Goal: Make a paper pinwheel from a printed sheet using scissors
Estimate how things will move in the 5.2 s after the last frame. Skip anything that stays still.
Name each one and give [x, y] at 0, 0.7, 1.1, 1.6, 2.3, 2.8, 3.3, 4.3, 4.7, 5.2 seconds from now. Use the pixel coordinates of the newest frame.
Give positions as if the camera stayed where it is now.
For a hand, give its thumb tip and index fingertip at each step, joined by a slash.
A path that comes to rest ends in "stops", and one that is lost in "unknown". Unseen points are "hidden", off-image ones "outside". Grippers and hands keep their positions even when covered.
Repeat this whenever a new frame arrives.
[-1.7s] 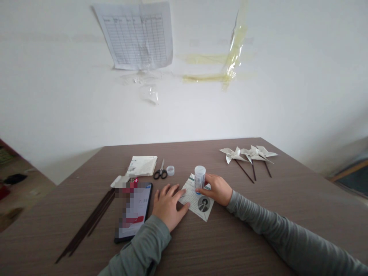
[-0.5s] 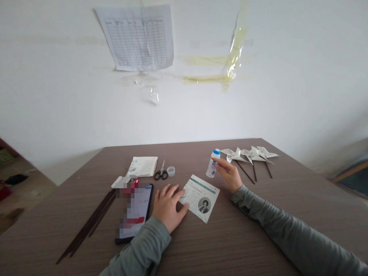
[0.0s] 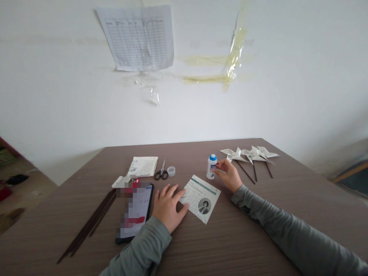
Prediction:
white glue bottle with blue top: [212, 167] [210, 167] [195, 160] [184, 162] stops
left hand: [183, 204]/[185, 190] [179, 202]/[182, 192] [171, 200]/[176, 191] [171, 200]/[175, 191] [172, 200]/[177, 191] [181, 201]/[186, 191] [180, 198]/[183, 188] stops
right hand: [209, 169]/[219, 168] [208, 173]/[209, 167] [192, 167]/[194, 162] [180, 168]/[181, 163] [190, 168]/[192, 168] [206, 183]/[209, 186] [205, 197]/[203, 201] [203, 211]/[202, 203] [203, 205]/[200, 202] [206, 196]/[201, 201]

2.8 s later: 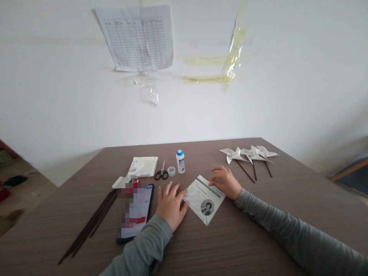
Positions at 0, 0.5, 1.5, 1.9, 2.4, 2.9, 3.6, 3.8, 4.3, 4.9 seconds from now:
printed paper square with portrait: [204, 198] [200, 193] stops
left hand: [182, 201]/[187, 191] [181, 198]/[184, 188] [179, 198]/[182, 188] [179, 198]/[182, 188] [179, 198]/[183, 188] [186, 202]/[187, 192] [186, 203]/[196, 190] [187, 203]/[198, 193] [188, 204]/[199, 195] [189, 205]/[200, 196]
right hand: [206, 183]/[210, 186] [206, 197]/[204, 201] [204, 210]/[203, 203] [204, 205]/[201, 201] [207, 196]/[202, 201] [204, 194]/[200, 194] [205, 197]/[202, 199] [205, 197]/[202, 201] [206, 196]/[203, 201] [207, 195]/[204, 200]

